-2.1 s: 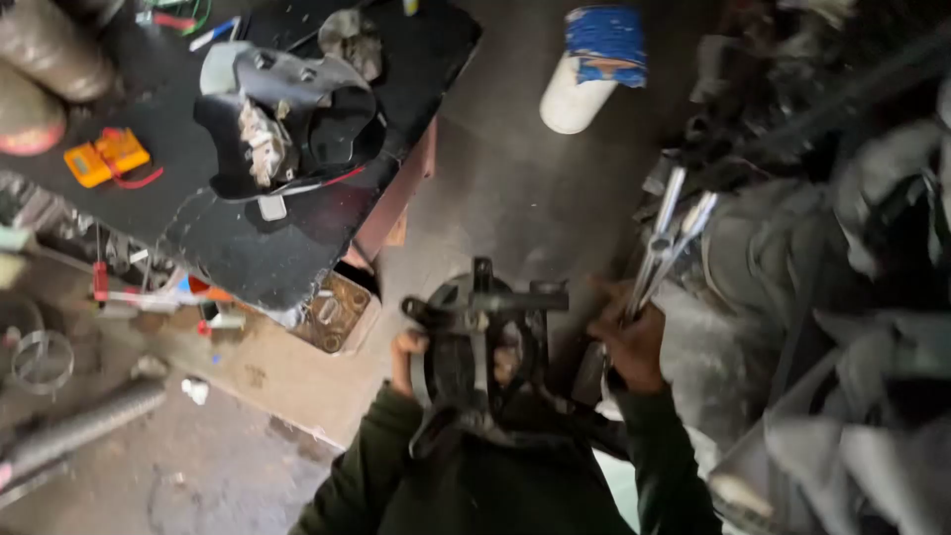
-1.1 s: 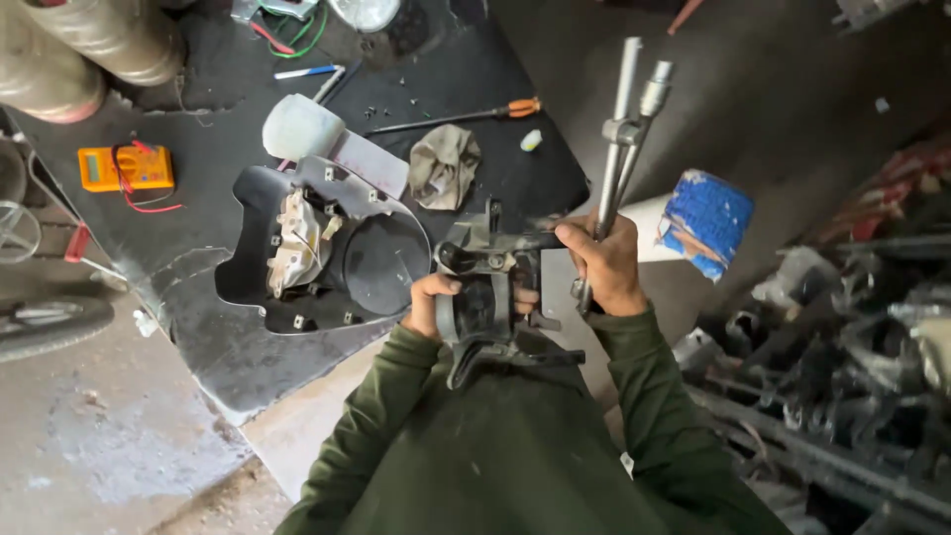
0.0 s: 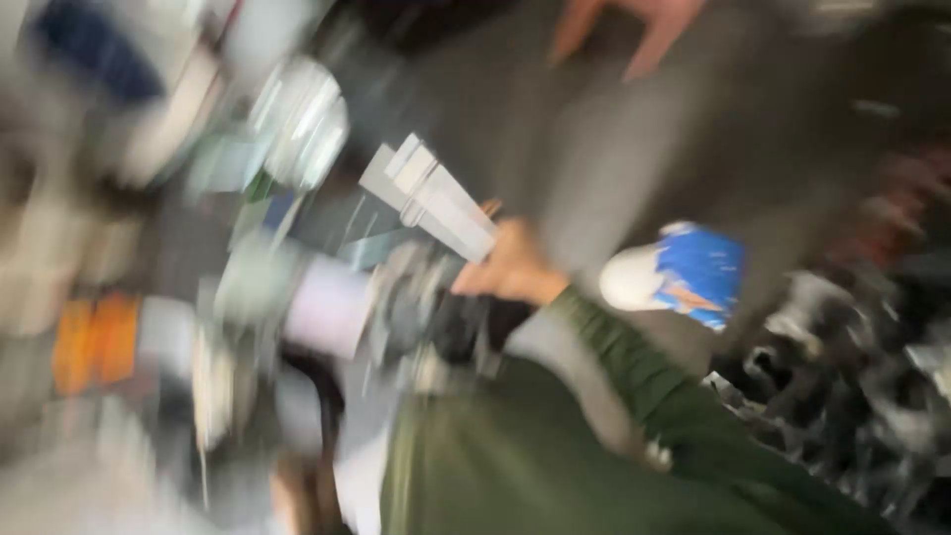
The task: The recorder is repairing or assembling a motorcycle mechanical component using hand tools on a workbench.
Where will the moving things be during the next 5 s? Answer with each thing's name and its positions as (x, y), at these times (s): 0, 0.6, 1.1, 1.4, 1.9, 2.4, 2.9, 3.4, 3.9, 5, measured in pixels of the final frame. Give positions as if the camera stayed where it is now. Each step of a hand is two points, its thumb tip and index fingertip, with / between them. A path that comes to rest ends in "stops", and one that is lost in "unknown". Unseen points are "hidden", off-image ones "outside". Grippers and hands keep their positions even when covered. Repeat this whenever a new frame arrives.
headlight housing with metal bracket: (438, 320) (429, 275) (416, 281) (378, 318) stops
steel sliding T-handle bar: (423, 211) (460, 215) (444, 210) (450, 213) (436, 256) (418, 310) (420, 317) (421, 308) (418, 292) (458, 222)
steel socket extension bar: (450, 201) (468, 218) (455, 212) (460, 208) (457, 259) (452, 273) (415, 238) (391, 311) (437, 238) (352, 379)
small chrome socket: (412, 153) (434, 169) (418, 154) (418, 156) (420, 214) (421, 215) (445, 112) (424, 268) (424, 155) hidden
black plastic headlight fairing: (260, 401) (201, 346) (113, 420) stops
left hand: (301, 334)/(304, 337) (287, 405)/(274, 404) (380, 378)/(383, 373) (385, 355)/(366, 347) (389, 258)/(412, 242) (363, 277)/(389, 267) (376, 289)/(380, 277) (386, 274)/(383, 266) (433, 282)/(391, 258) (184, 406)/(273, 395)
right hand: (459, 286)/(466, 264) (456, 247)/(472, 243) (450, 233)/(452, 241) (458, 234)/(467, 244) (470, 285)/(480, 297) (454, 302)/(456, 302) (387, 286)/(393, 281) (383, 331)/(373, 313) (406, 298)/(393, 307) (473, 259)/(447, 231)

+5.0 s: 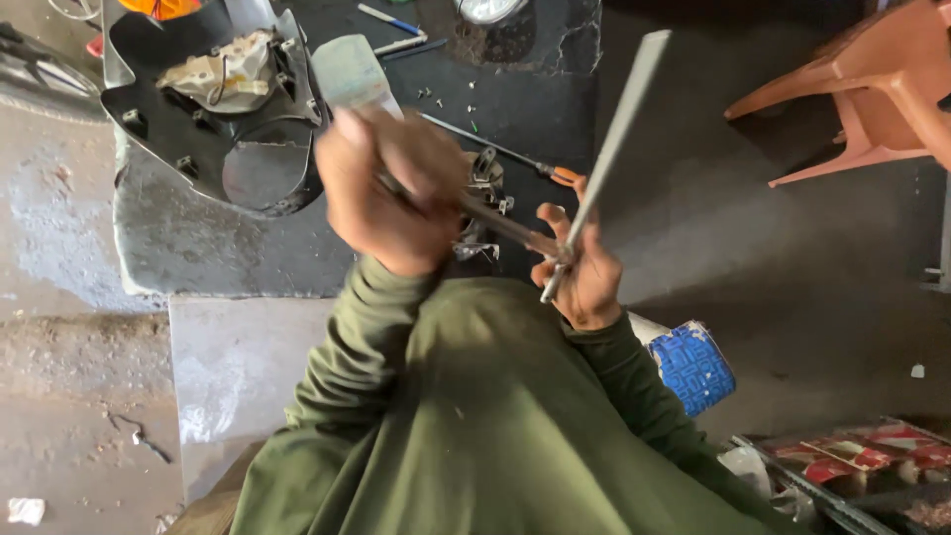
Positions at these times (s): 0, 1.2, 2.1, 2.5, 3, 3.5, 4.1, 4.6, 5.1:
headlight housing with metal bracket: (475, 215) (475, 215) (475, 215) (435, 220) (470, 143) outside outside outside outside
steel sliding T-handle bar: (602, 171) (704, 117) (643, 237) (686, 279) (750, 274) (751, 274) (694, 228) (772, 187) (814, 188)
steel socket extension bar: (475, 211) (337, 195) (621, 149) (673, 186) (652, 226) (581, 219) (555, 165) (565, 163) (588, 184)
small chrome socket: hidden hidden (624, 6) (686, 62) (595, 142) (481, 143) (452, 78) (428, 94) (445, 128)
left hand: (339, 115)/(399, 173) (26, 202)/(70, 222) (472, 128)/(489, 123) (458, 175)/(442, 198) (491, 231)/(474, 167) (428, 144)/(378, 27) (401, 63)/outside (406, 98)/outside (407, 122)/(364, 56)
right hand: (592, 212)/(581, 173) (477, 282)/(566, 173) (632, 231)/(616, 228) (678, 264)/(659, 256) (707, 283)/(689, 281) (669, 281)/(656, 267) (640, 228)/(611, 217) (658, 208)/(702, 231) (695, 216)/(740, 239)

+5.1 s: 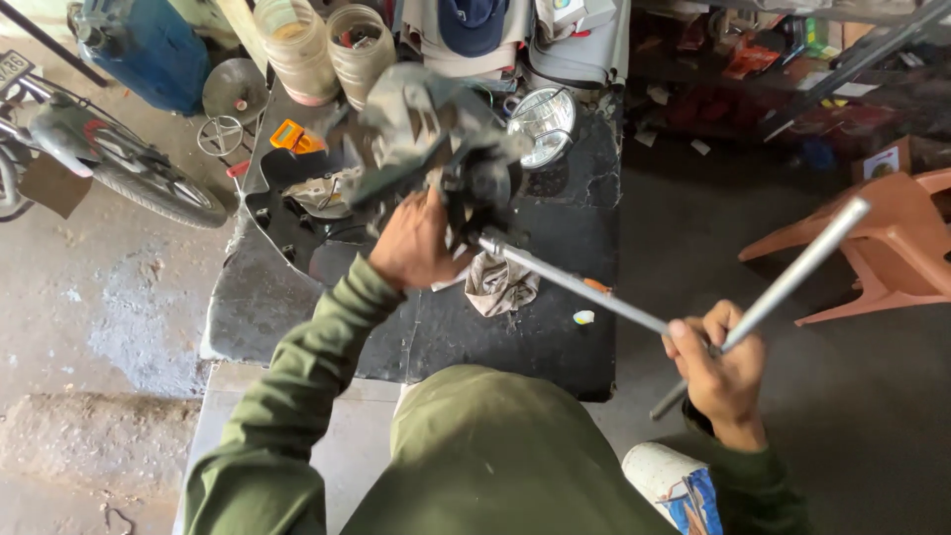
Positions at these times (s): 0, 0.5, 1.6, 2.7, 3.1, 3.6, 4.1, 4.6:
headlight housing with metal bracket: (431, 149) (372, 345) (372, 358) (436, 352) (435, 352) (452, 350) (417, 258) (383, 290)
steel sliding T-handle bar: (764, 308) (675, 324) (647, 313) (576, 310) (573, 302) (625, 285) (587, 361) (606, 373)
steel socket extension bar: (594, 294) (563, 389) (554, 382) (520, 352) (520, 356) (559, 347) (546, 370) (548, 375)
small chrome socket: (490, 244) (450, 400) (449, 407) (460, 368) (462, 368) (487, 375) (490, 367) (493, 360)
left hand: (462, 239)/(441, 194) (413, 365)/(412, 350) (403, 382)/(407, 352) (461, 342)/(459, 343) (466, 340)/(460, 340) (474, 335)/(462, 362) (469, 331)/(473, 323) (446, 315)/(426, 315)
right hand: (678, 325)/(715, 345) (634, 356)/(656, 358) (621, 340)/(634, 341) (545, 332)/(564, 309) (558, 332)/(570, 315) (607, 305)/(619, 300) (583, 357)/(582, 374) (600, 358)/(597, 384)

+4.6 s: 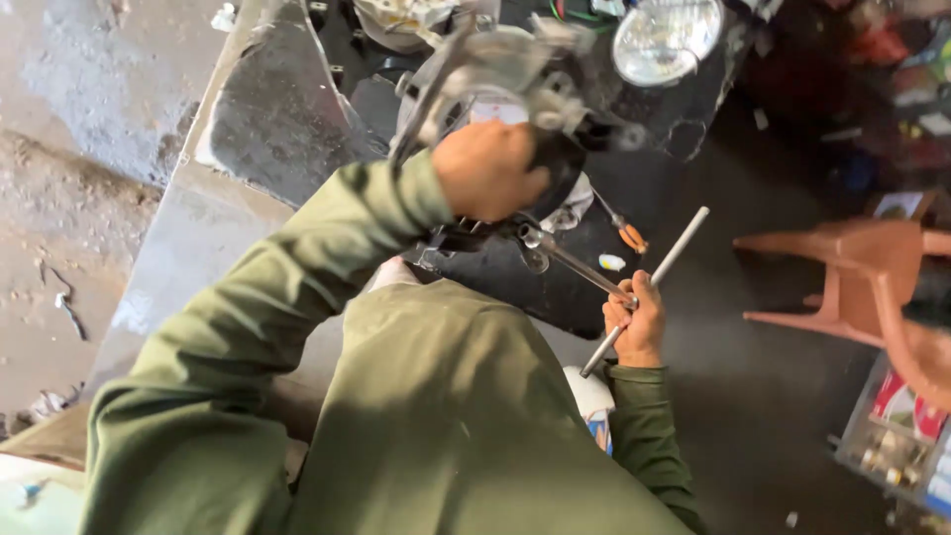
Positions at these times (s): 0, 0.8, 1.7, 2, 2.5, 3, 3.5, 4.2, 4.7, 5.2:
headlight housing with metal bracket: (498, 119) (454, 208) (530, 191) stops
steel sliding T-handle bar: (646, 290) (610, 305) (638, 265) (642, 233) (632, 265) (598, 271) (565, 252) (653, 206) (633, 209) (609, 225)
steel socket extension bar: (584, 270) (589, 228) (597, 185) (575, 149) (498, 101) (502, 127) (506, 134) (558, 109) stops
small chrome socket: (532, 236) (567, 162) (544, 93) hidden hidden hidden hidden (596, 204) (596, 222) (561, 240)
left hand: (540, 177)/(511, 167) (458, 241)/(449, 247) (523, 84)/(563, 88) outside/(459, 31) outside/(441, 2) (501, 24)/(489, 68) (480, 9)/(477, 50) (552, 138)/(566, 165) (591, 194)/(604, 165) (537, 312)/(513, 301)
right hand: (648, 274)/(632, 296) (615, 284)/(592, 300) (635, 246)/(625, 267) (614, 222)/(614, 248) (614, 249)/(617, 264) (578, 261)/(587, 275) (557, 240)/(552, 248) (615, 222)/(623, 217) (613, 220)/(626, 205) (576, 246)/(583, 229)

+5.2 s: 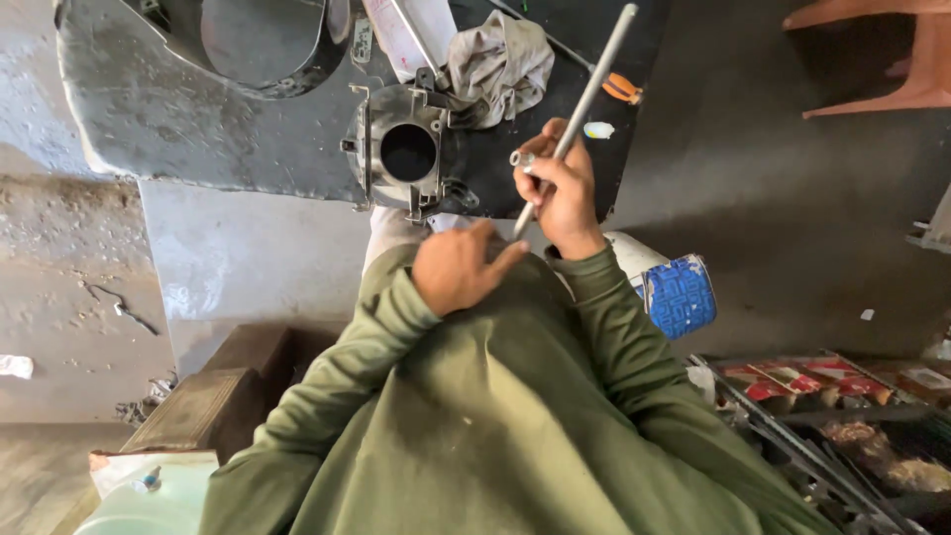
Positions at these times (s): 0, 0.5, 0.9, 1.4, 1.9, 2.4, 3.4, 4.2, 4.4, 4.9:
headlight housing with metal bracket: (406, 150) (406, 150) (406, 150) (406, 150) (463, 128) (468, 136) stops
steel sliding T-handle bar: (574, 122) (564, 153) (550, 183) (513, 285) (524, 284) (514, 283) (511, 297) (516, 294) stops
small chrome socket: (520, 159) (583, 21) (564, 69) (484, 193) (488, 198) (494, 203) hidden (491, 204) stops
left hand: (518, 249)/(492, 240) (526, 267)/(513, 273) (525, 291)/(496, 274) (437, 236)/(413, 220) (444, 234)/(451, 161) (461, 187)/(455, 190) (492, 153)/(461, 172) (490, 153)/(461, 171) (488, 153)/(456, 165) (485, 154)/(453, 170)
right hand: (539, 163)/(545, 136) outside/(600, 6) (581, 52)/(581, 71) (488, 172)/(495, 192) (491, 174)/(496, 198) (498, 185)/(501, 203) (493, 196)/(492, 214) (503, 192)/(505, 214) (501, 198)/(503, 209) (499, 192)/(502, 217)

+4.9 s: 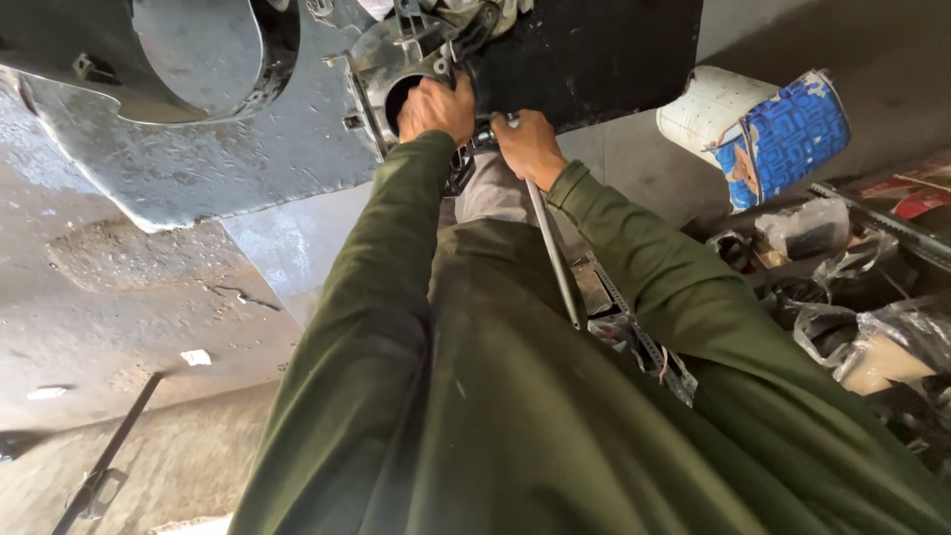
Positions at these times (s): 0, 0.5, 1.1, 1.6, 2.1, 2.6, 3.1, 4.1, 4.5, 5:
headlight housing with metal bracket: (413, 92) (411, 91) (417, 97) (400, 111) (395, 124) (390, 113) (392, 116) (380, 99) (378, 100) (377, 123)
steel sliding T-handle bar: (547, 226) (536, 222) (534, 223) (549, 239) (503, 179) (499, 175) (491, 157) (490, 156) (492, 128) (482, 56)
small chrome socket: (486, 131) (485, 130) (492, 143) (514, 133) (451, 82) (444, 79) (443, 78) (432, 58) (473, 38) outside
left hand: (463, 69)/(436, 99) (465, 78)/(428, 94) (472, 72)/(435, 90) (461, 89)/(429, 113) (444, 106)/(414, 127) (443, 104)/(412, 122) (447, 105)/(412, 120) (431, 84)/(407, 104) (431, 82)/(403, 106) (424, 118)/(400, 141)
right hand: (493, 113)/(506, 140) (493, 117)/(506, 134) (505, 128)/(511, 128) (528, 115)/(538, 131) (458, 63)/(472, 76) (455, 52)/(466, 67) (455, 54)/(464, 59) (438, 43)/(449, 60) (487, 13)/(491, 22) outside

